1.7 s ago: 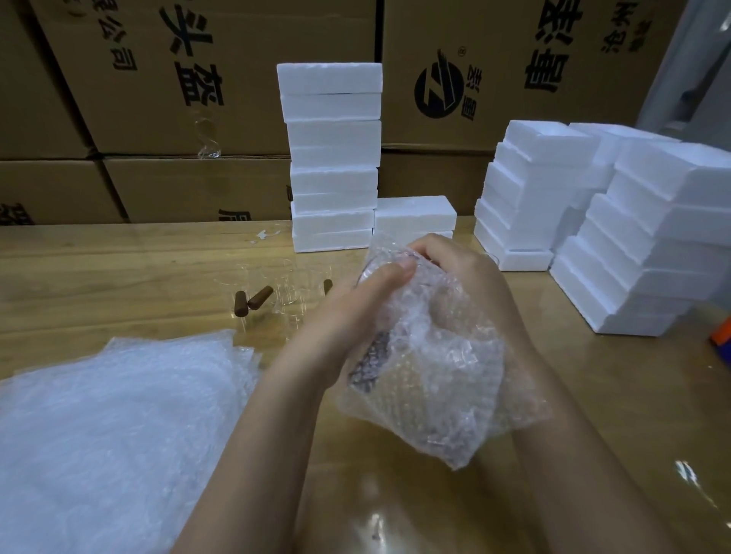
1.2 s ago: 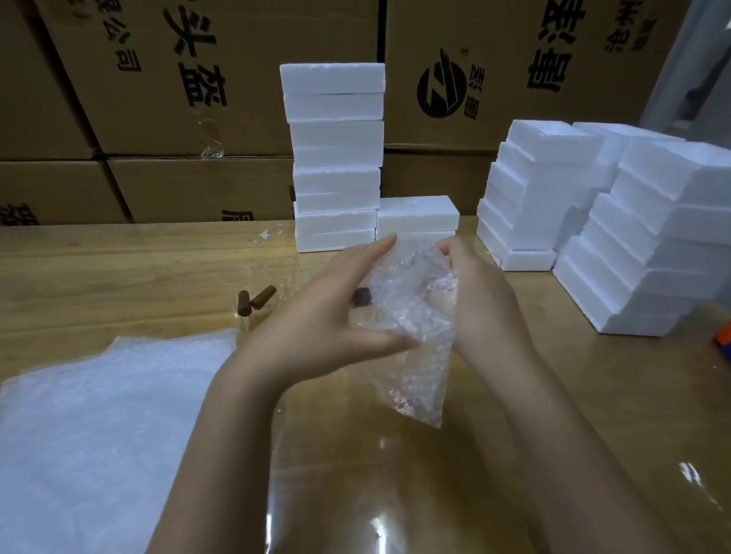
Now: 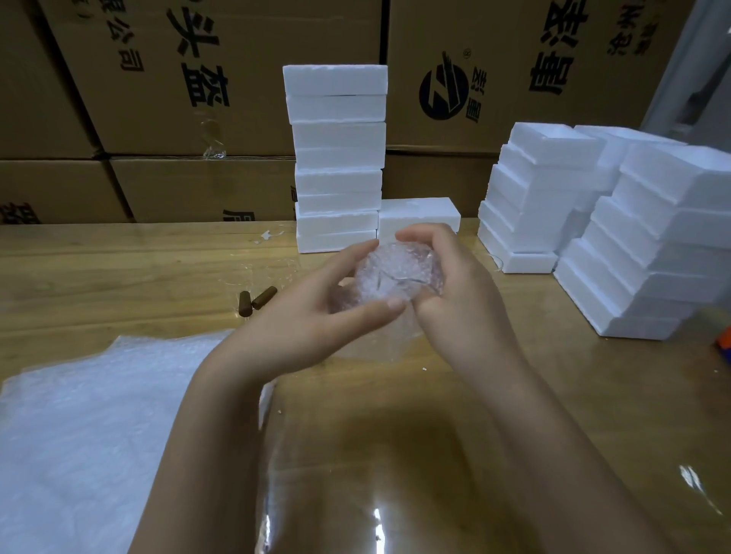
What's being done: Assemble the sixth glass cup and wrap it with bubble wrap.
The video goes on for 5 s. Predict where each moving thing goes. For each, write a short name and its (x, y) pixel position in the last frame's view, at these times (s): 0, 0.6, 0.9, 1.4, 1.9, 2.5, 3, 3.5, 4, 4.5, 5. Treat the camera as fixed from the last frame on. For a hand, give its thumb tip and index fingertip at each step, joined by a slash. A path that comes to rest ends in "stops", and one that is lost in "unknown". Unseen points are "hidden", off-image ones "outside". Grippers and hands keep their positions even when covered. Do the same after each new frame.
bubble-wrapped glass cup: (391, 286) (382, 281) (406, 290) (386, 282) (398, 271) (402, 296) (405, 293) (396, 277) (413, 273) (409, 243) (398, 260)
left hand: (403, 304)/(389, 239) (351, 280)/(366, 235) (433, 344)/(412, 233) (402, 301)/(394, 232) (370, 281)/(365, 248) (394, 322)/(374, 316) (402, 319)/(402, 247) (383, 279)/(372, 265) (381, 295)/(392, 232) (387, 257)/(394, 222) (373, 274)/(380, 238)
right hand: (407, 287)/(394, 232) (382, 284)/(377, 233) (431, 267)/(422, 240) (405, 278)/(399, 241) (376, 282)/(406, 233) (414, 270)/(419, 251) (410, 262)/(408, 255) (384, 275)/(400, 232) (401, 276)/(404, 237) (407, 254)/(414, 226) (393, 276)/(399, 216)

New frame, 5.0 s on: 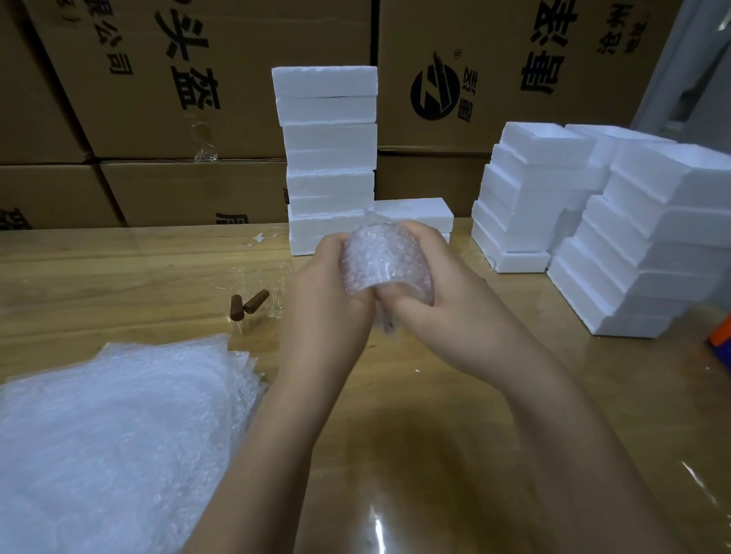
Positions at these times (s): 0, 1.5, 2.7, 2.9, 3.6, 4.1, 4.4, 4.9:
bubble-wrapped glass cup: (385, 263) (424, 334) (352, 326) (350, 330) (351, 341) (374, 350) (385, 362) (382, 405)
left hand: (361, 277)/(367, 241) (465, 393)/(467, 264) (396, 348)/(390, 300) (397, 342)/(395, 299) (397, 357)/(401, 308) (407, 354)/(408, 313) (417, 374)/(391, 330) (410, 427)/(372, 371)
right hand: (379, 279)/(385, 219) (408, 319)/(386, 307) (346, 396)/(344, 372) (363, 388)/(322, 313) (363, 411)/(356, 381) (371, 388)/(367, 362) (405, 341)/(399, 371) (405, 376)/(415, 411)

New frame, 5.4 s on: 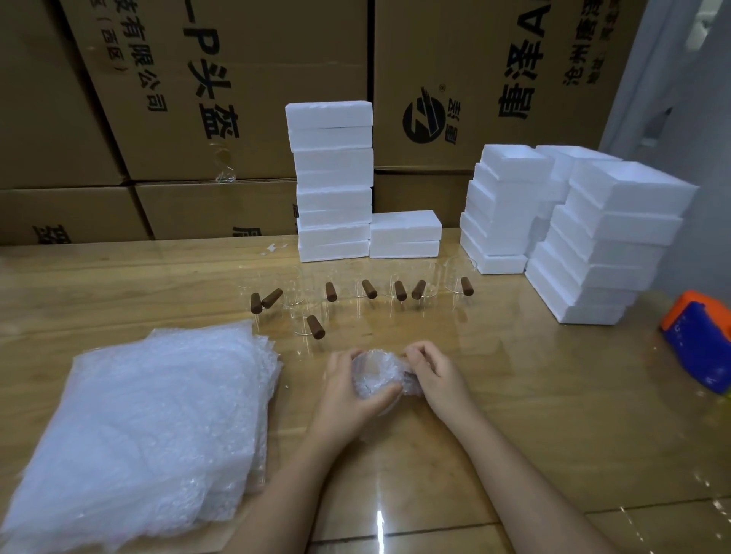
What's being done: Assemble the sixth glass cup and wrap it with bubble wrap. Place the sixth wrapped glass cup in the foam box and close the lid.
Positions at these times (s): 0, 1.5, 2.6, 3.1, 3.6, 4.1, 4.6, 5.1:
bubble-wrapped glass cup: (379, 375) (381, 368) (381, 347) stops
white foam box base: (632, 187) (584, 143) (404, 371) stops
white foam box lid: (621, 223) (621, 223) (621, 223) (621, 223) (621, 223) (621, 223) (608, 206) (475, 230)
left hand: (401, 387)/(367, 348) (376, 377)/(371, 383) (377, 356)/(370, 360) (390, 370)/(365, 322) (383, 367)/(360, 325) (382, 370)/(358, 329) (375, 365)/(360, 331) (321, 334)/(337, 328)
right hand: (404, 349)/(402, 361) (595, 173)/(607, 153) (455, 385)/(440, 378) (454, 385)/(440, 377) (454, 382)/(440, 377) (591, 219)/(585, 199) (624, 241)/(630, 198) (528, 236)/(515, 245)

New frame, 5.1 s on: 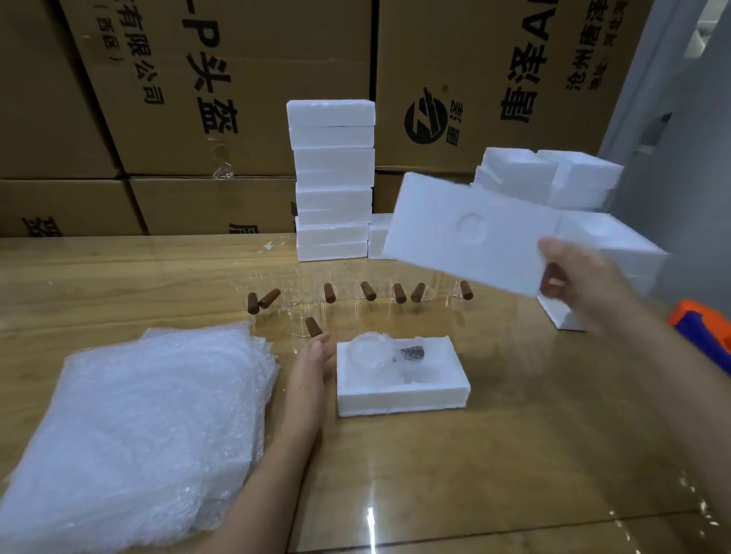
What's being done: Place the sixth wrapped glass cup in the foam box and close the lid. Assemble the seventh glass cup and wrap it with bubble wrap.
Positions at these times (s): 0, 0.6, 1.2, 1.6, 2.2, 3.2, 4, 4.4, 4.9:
white foam box base: (401, 378) (404, 399) (404, 400) (404, 398) (415, 339) (413, 211) (407, 219) (393, 219) (405, 218)
white foam box lid: (480, 236) (406, 347) (406, 350) (407, 351) (420, 287) (407, 184) (406, 195) stops
left hand: (321, 338)/(336, 332) (349, 358)/(344, 336) (344, 357)/(342, 324) (351, 350)/(353, 369) (359, 291)/(350, 297) (437, 362)/(428, 367) stops
right hand: (533, 244)/(520, 253) (452, 324)/(447, 339) (447, 330)/(442, 342) (439, 338)/(441, 351) (467, 293)/(453, 300) (433, 180)/(439, 192) (434, 174)/(445, 170) (392, 203)/(392, 190) (398, 200)/(394, 169)

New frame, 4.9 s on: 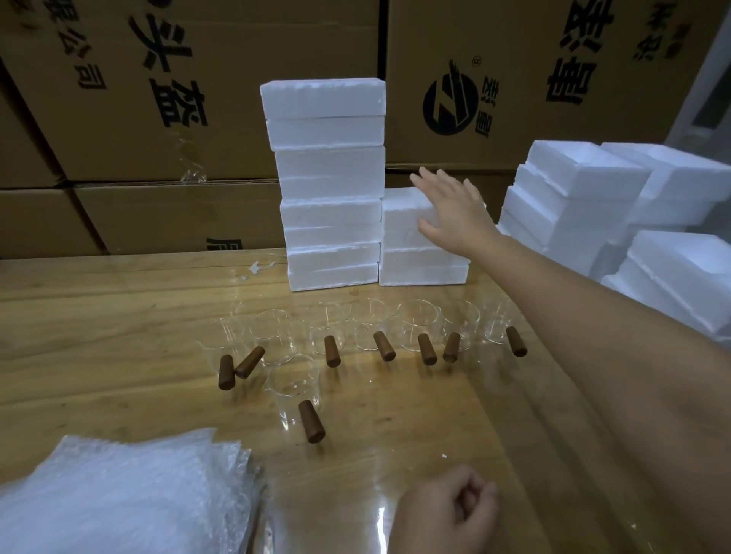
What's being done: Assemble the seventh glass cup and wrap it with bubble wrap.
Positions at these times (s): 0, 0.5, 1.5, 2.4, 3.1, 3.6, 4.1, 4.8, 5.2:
glass cup with wooden handle: (297, 395) (297, 395) (303, 399) (414, 434) (432, 447) (449, 464) (439, 474) (432, 490) (432, 497)
left hand: (496, 488)/(482, 491) (463, 468)/(473, 504) (306, 412)/(323, 406) (368, 457)/(396, 466) (381, 465)/(402, 508) (408, 480)/(432, 494) (384, 471)/(412, 526) (436, 505)/(437, 476) (413, 473)/(464, 526)
right hand: (421, 216)/(414, 174) (458, 383)/(444, 376) (442, 474)/(429, 491) (431, 490)/(430, 416) (428, 523)/(395, 449) (452, 497)/(440, 412) (416, 499)/(441, 415) (443, 511)/(430, 456) (435, 526)/(432, 457)

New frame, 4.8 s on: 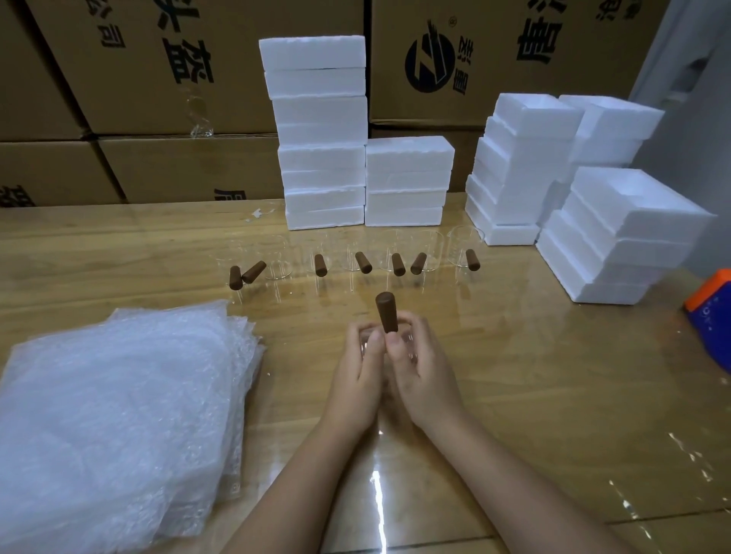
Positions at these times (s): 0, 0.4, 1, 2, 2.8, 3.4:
glass cup with wooden handle: (387, 338) (387, 342) (381, 361) (388, 352) (380, 354) (367, 371)
left hand: (383, 329)/(389, 323) (372, 321)/(407, 353) (364, 328)/(405, 363) (384, 335)/(385, 327) (393, 335)/(389, 318) (360, 327)/(377, 337)
right hand: (389, 335)/(387, 316) (381, 339)/(386, 309) (374, 361)/(375, 327) (407, 317)/(376, 308) (391, 331)/(382, 312) (348, 363)/(342, 343)

